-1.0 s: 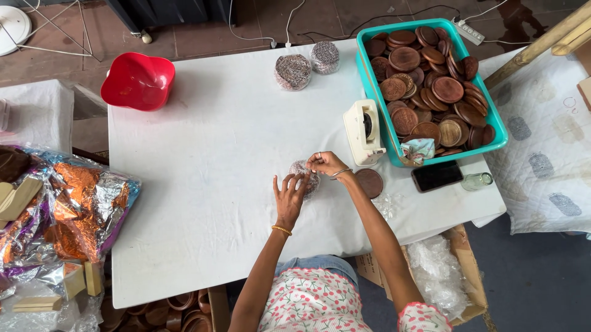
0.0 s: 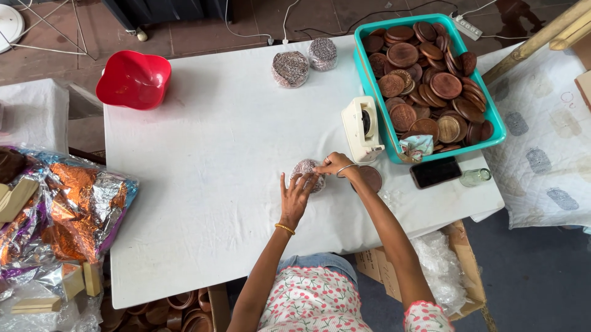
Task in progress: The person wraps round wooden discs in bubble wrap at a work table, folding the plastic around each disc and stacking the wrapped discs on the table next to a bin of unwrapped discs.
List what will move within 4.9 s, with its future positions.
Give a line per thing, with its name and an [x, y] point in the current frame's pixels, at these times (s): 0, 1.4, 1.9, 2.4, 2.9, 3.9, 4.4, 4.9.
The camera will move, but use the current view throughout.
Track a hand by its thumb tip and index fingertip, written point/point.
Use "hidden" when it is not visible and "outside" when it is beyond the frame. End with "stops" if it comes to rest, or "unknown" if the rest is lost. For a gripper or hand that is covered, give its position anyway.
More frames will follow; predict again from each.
left hand: [304, 189]/[317, 172] [294, 185]/[284, 171] [299, 187]/[295, 173] [282, 190]/[281, 160] [296, 186]/[285, 164] [304, 180]/[292, 163] [302, 177]/[294, 166] [301, 175]/[292, 165]
right hand: [314, 172]/[325, 173] [308, 169]/[309, 176] [302, 170]/[310, 158] [298, 191]/[297, 163] [300, 190]/[302, 160] [307, 179]/[305, 169] [307, 180]/[306, 172] [363, 150]/[369, 143]

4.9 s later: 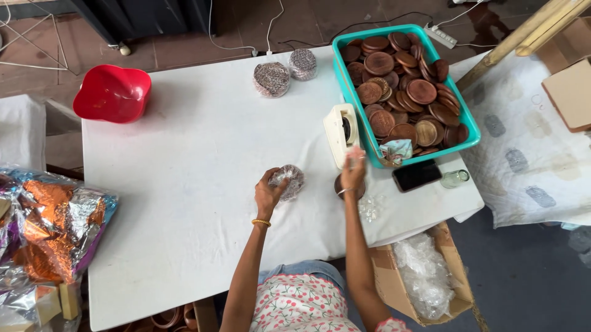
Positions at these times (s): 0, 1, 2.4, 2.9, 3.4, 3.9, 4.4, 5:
bubble-wrapped wooden disc bundle: [287, 183] [285, 185] [288, 183] [288, 184] [287, 185] [272, 183] [272, 186] [307, 138]
left hand: [288, 179]/[278, 169] [286, 183]/[276, 174] [290, 183]/[279, 172] [288, 184]/[278, 173] [284, 183]/[274, 175] [257, 184]/[252, 178] [272, 185]/[250, 187] [247, 203]/[239, 194]
right hand: [348, 152]/[354, 145] [356, 157]/[357, 162] [294, 178]/[304, 170] [294, 181]/[309, 182] [292, 182]/[303, 184] [301, 183]/[306, 182] [275, 213]/[279, 185] [312, 137]/[311, 138]

